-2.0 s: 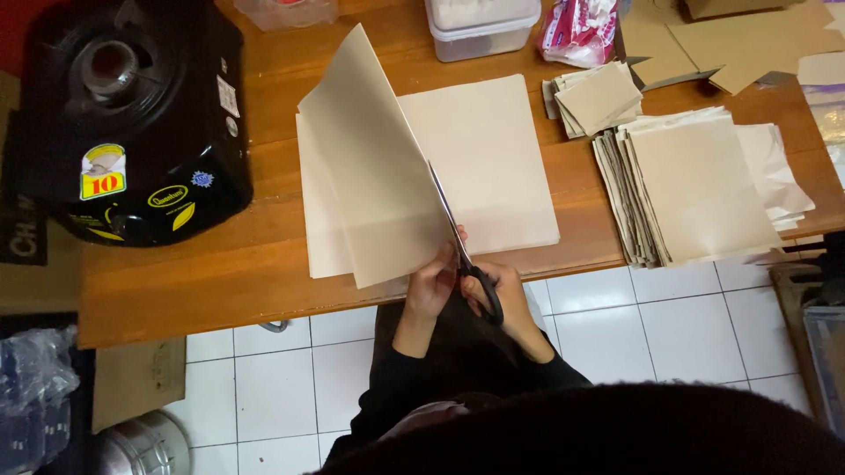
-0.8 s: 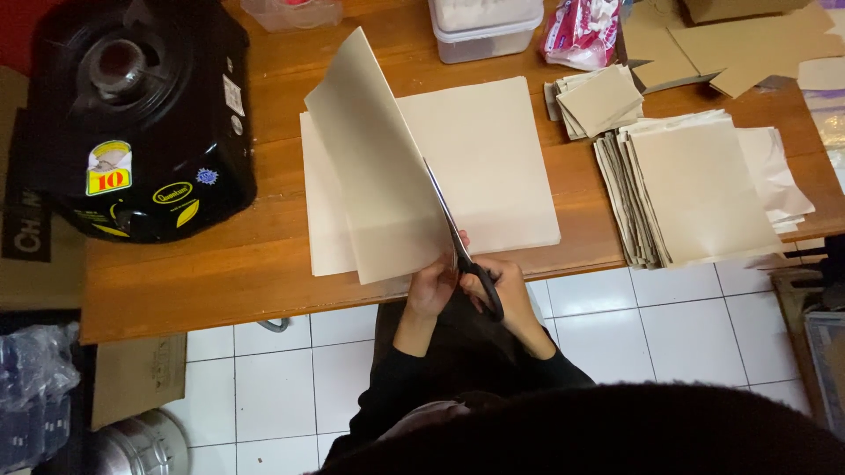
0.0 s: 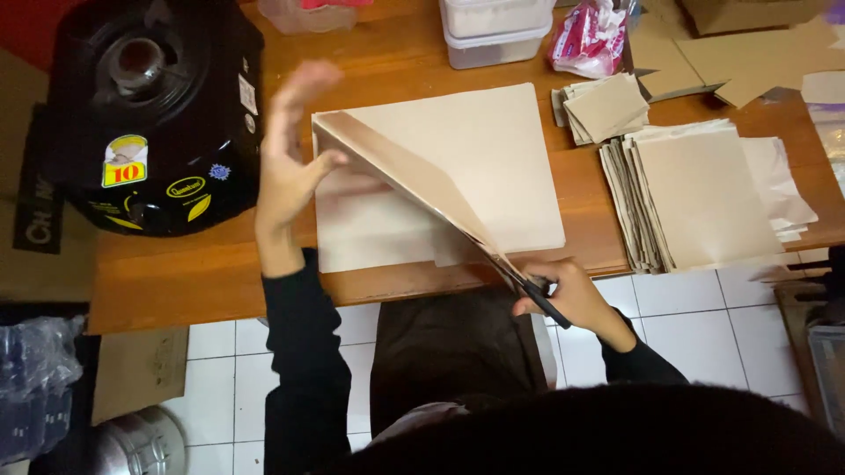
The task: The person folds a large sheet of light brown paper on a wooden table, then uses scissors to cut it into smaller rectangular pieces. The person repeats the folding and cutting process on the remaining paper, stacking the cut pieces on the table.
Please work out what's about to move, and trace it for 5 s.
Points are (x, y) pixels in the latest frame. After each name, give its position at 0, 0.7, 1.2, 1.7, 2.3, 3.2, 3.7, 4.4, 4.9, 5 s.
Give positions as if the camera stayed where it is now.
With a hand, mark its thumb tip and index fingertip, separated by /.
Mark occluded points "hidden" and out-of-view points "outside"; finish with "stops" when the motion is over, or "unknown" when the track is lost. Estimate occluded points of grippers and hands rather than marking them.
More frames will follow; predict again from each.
black-handled scissors: (523, 281) (519, 278) (515, 276) (512, 273) (509, 274) (497, 269) (495, 264) (498, 259) stops
light brown paper sheets: (416, 185) (425, 206) (427, 213) (424, 220) (428, 227) (431, 236) stops
left hand: (351, 160)/(310, 82) (360, 145)/(352, 149) (365, 144)/(359, 153) (373, 150)/(367, 156) (386, 155)/(380, 162) (399, 163)/(396, 171) (406, 171)/(406, 176) (418, 182)/(419, 177) (426, 184)/(419, 187) (426, 183)/(417, 189)
right hand: (507, 311)/(538, 301) (506, 307)/(531, 296) (501, 309)/(526, 296) (500, 305)/(528, 293) (497, 300)/(525, 292) (481, 301)/(510, 289) (481, 293)/(507, 285) (487, 285)/(511, 283) (487, 283)/(507, 275) (487, 284)/(506, 275)

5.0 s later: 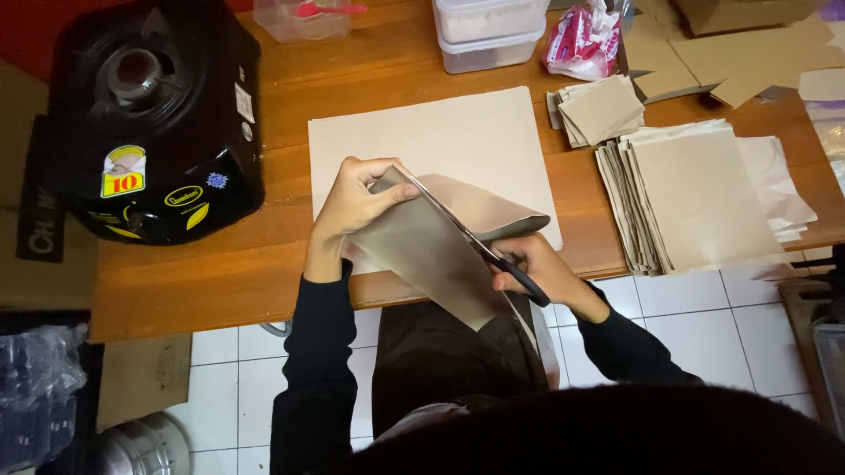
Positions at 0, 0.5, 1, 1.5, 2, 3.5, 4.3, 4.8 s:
black-handled scissors: (494, 259) (483, 258) (479, 255) (474, 254) (575, 215) stops
light brown paper sheets: (433, 237) (433, 239) (429, 239) (427, 242) (428, 222) (415, 220) (427, 185) (429, 189)
left hand: (422, 188)/(414, 194) (426, 190)/(412, 201) (425, 194)/(413, 201) (428, 197)/(415, 203) (376, 168)/(369, 174) (347, 196)/(345, 197) (346, 152)/(341, 146) (348, 157)/(342, 148)
right hand: (485, 287)/(505, 278) (473, 285)/(493, 279) (462, 280)/(491, 278) (457, 277)/(487, 280) (540, 235)/(553, 251) (500, 174)/(503, 143) (501, 152)/(512, 131) (502, 158)/(512, 135)

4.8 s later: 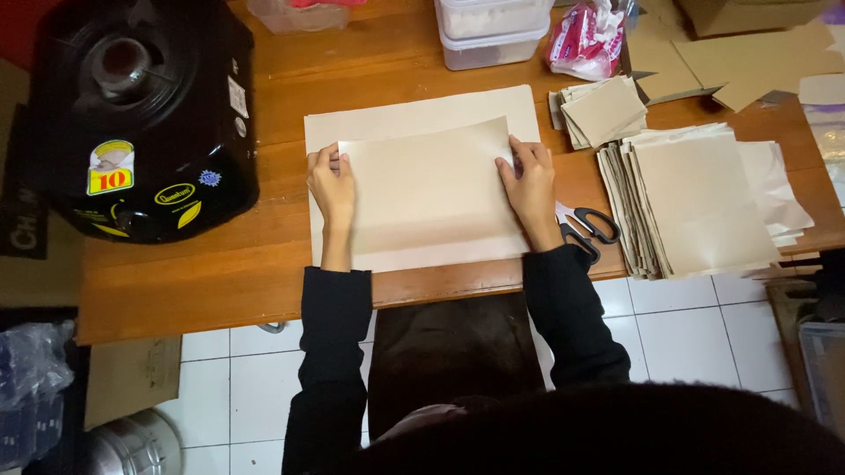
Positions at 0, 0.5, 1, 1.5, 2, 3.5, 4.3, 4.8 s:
light brown paper sheets: (426, 190) (425, 190) (423, 190) (422, 192) (419, 192) (427, 188) (422, 194) (423, 170)
left hand: (343, 157)/(337, 147) (341, 157)/(336, 145) (340, 158)/(334, 145) (336, 157)/(333, 148) (319, 152)/(318, 148) (339, 166)/(330, 153) (331, 167)/(326, 142) (340, 167)/(335, 157)
right hand: (500, 160)/(512, 137) (503, 159)/(510, 139) (503, 158)/(508, 135) (504, 160)/(496, 162) (499, 160)/(516, 137) (513, 169)/(535, 150) (500, 185)/(525, 155) (510, 165)/(527, 144)

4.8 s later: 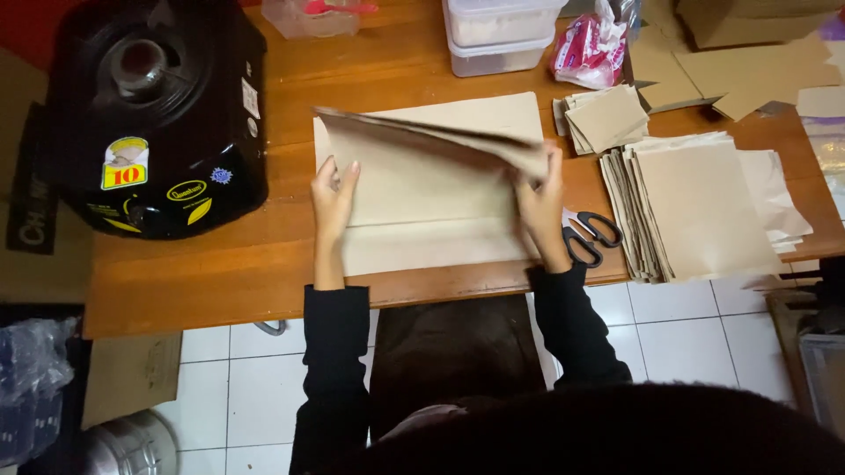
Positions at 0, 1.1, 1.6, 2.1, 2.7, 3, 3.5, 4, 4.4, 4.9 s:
left hand: (348, 167)/(344, 157) (355, 166)/(334, 144) (358, 184)/(339, 156) (352, 168)/(343, 169) (366, 176)/(360, 178) (364, 170)/(359, 171) (343, 183)/(321, 164) (349, 189)/(336, 171) (364, 193)/(361, 188) (365, 187)/(361, 179)
right hand: (516, 167)/(533, 147) (512, 178)/(552, 152) (531, 170)/(536, 177) (495, 192)/(531, 158) (509, 195)/(529, 179) (505, 194)/(526, 174) (522, 167)/(530, 156) (501, 187)/(521, 169) (525, 186)/(536, 176) (506, 193)/(533, 174)

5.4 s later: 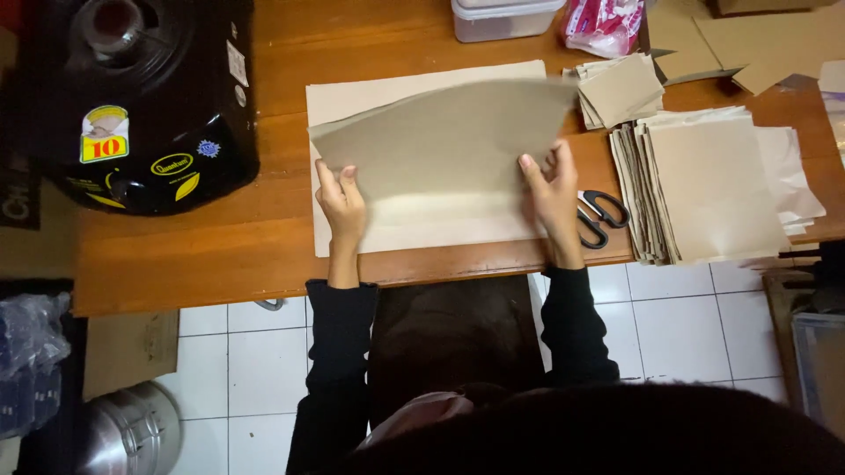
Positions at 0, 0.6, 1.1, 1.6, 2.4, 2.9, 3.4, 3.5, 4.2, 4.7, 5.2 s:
light brown paper sheets: (445, 145) (437, 184) (423, 155) (431, 139) (402, 167) (404, 171) (404, 173) (404, 172) (426, 178) (429, 178) (422, 176)
left hand: (347, 171)/(335, 155) (343, 176)/(333, 159) (355, 171)/(352, 161) (344, 166)/(334, 151) (371, 172)/(374, 172) (359, 171)/(374, 170) (360, 169)/(376, 170) (364, 171)/(373, 171) (384, 177)/(390, 173) (384, 178)/(388, 176) (377, 179)/(383, 174)
right hand: (523, 157)/(537, 140) (526, 162)/(533, 146) (513, 162)/(529, 143) (508, 170)/(550, 166) (421, 222)/(397, 196) (419, 227)/(393, 198) (418, 230)/(393, 201) (416, 231)/(392, 202) (460, 158)/(455, 148) (460, 157)/(457, 152) (462, 177)/(458, 167)

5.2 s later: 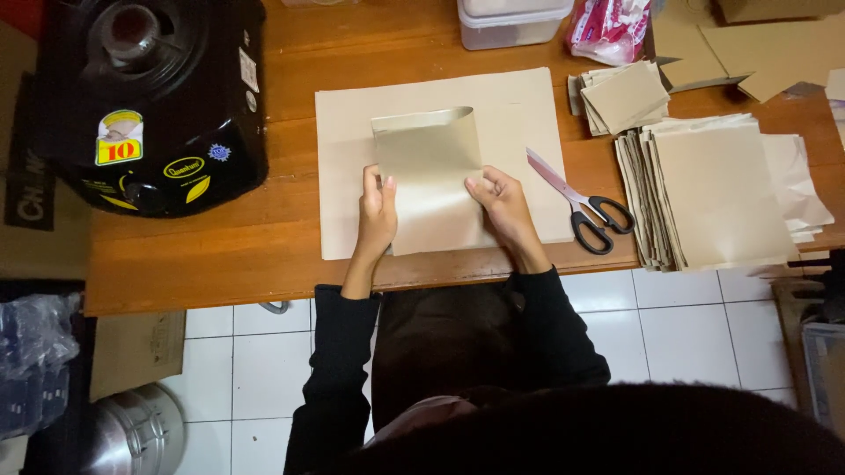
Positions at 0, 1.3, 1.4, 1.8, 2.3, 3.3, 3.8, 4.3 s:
black-handled scissors: (576, 201) (576, 201) (576, 201) (576, 201) (576, 201) (552, 236) (494, 254) (493, 258)
light brown paper sheets: (429, 181) (416, 174) (419, 176) (406, 169) (415, 163) (382, 132) (370, 143) (380, 143)
left hand: (384, 183)/(390, 178) (369, 181)/(377, 170) (370, 179)/(378, 167) (362, 178)/(368, 167) (422, 194)/(398, 176) (395, 160)/(397, 144) (383, 169)/(387, 153) (391, 175)/(384, 156)
right hand: (469, 182)/(464, 172) (468, 182)/(459, 179) (470, 189)/(462, 198) (467, 208)/(461, 206) (504, 196)/(501, 175) (550, 277)/(553, 243) (489, 292)/(490, 283) (505, 277)/(491, 285)

